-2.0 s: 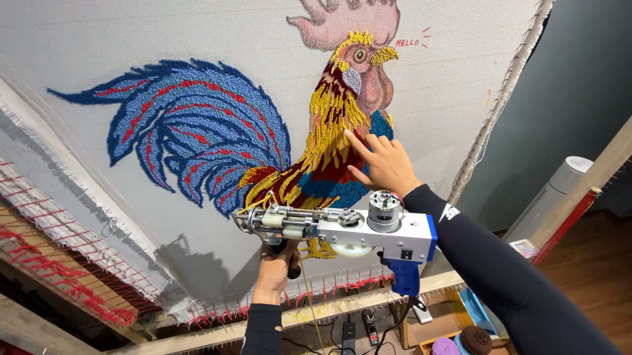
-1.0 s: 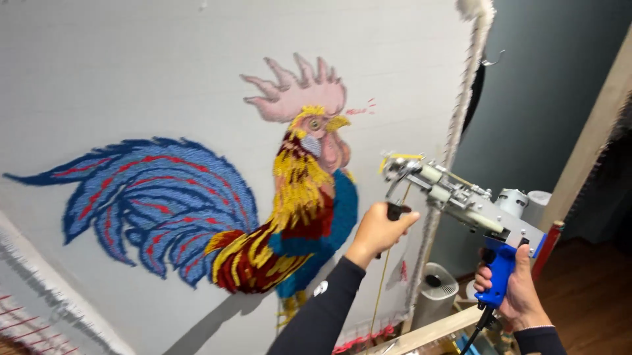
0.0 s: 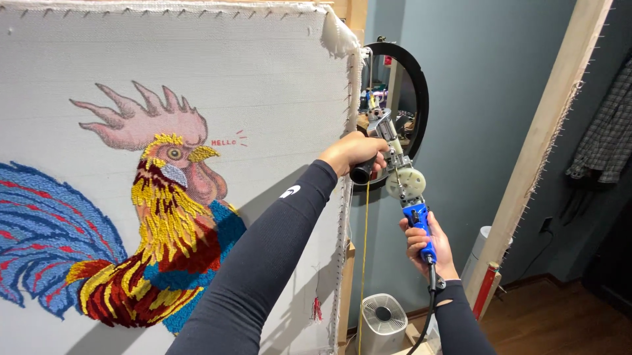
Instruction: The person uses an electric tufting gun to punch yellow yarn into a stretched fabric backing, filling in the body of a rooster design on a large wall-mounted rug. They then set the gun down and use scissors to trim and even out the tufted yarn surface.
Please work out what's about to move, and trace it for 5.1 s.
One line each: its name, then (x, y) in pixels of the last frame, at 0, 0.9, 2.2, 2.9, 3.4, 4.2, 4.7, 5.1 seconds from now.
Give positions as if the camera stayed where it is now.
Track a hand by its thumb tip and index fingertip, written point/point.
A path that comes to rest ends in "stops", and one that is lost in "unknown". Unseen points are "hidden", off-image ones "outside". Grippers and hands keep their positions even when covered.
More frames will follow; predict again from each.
electric tufting gun with blue handle: (404, 179) (312, 203) stops
small metal scissors: hidden hidden outside (203, 307) (238, 226) (204, 239) (202, 233) (200, 233)
left hand: (385, 147)/(384, 158) (272, 215)/(290, 217) outside (185, 309)/(194, 300) (160, 243)/(151, 233) (171, 232)/(159, 207) stops
right hand: (430, 212)/(407, 220) (300, 267)/(300, 256) outside (199, 332)/(206, 344) (208, 235)/(207, 233) (181, 232)/(178, 225) (179, 229)/(174, 220) (176, 231)/(173, 221)

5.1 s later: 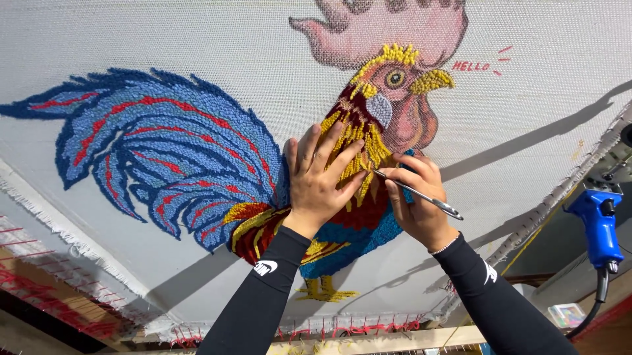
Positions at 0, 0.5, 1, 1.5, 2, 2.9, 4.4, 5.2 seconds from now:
small metal scissors: (423, 195) (418, 204) (410, 201) (410, 203) (399, 202) (404, 202) (405, 200) (424, 204)
left hand: (362, 172)/(360, 143) (360, 172)/(358, 144) (360, 174)/(358, 147) (356, 171)/(356, 146) (355, 172)/(356, 146) (354, 170)/(355, 147) (355, 169)/(354, 145) (351, 172)/(330, 147)
right hand: (385, 181)/(387, 170) (385, 182)/(386, 177) (377, 182)/(377, 174) (377, 182)/(376, 175) (369, 179)/(371, 173) (369, 179)/(371, 174) (370, 177)/(372, 173) (386, 181)/(386, 177)

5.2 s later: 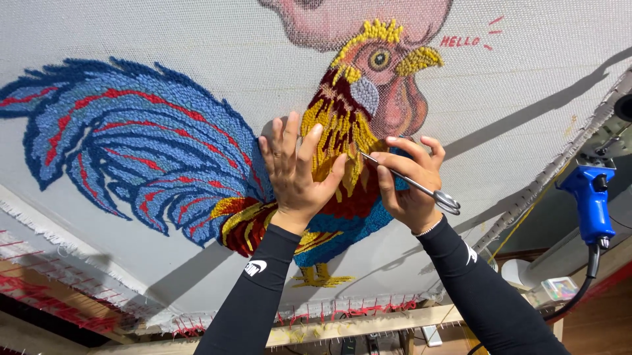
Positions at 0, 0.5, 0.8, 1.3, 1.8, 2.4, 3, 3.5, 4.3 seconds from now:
small metal scissors: (420, 187) (415, 166) (424, 165) (424, 184) (447, 197) (422, 193) (405, 201) (371, 273) (408, 290)
left hand: (342, 156)/(317, 131) (343, 148)/(316, 115) (325, 160)/(290, 123) (322, 175)/(297, 142) (340, 192)/(312, 157) (363, 192)/(357, 157) (359, 208)/(356, 181) (363, 285)/(363, 258) (337, 311)/(340, 313)
right hand: (379, 165)/(379, 160) (376, 140)/(380, 134) (382, 142)/(384, 135) (386, 162)/(388, 156) (409, 184)/(404, 183) (388, 172)/(387, 165) (405, 205)/(403, 215) (393, 278)/(389, 277) (421, 285)/(416, 286)

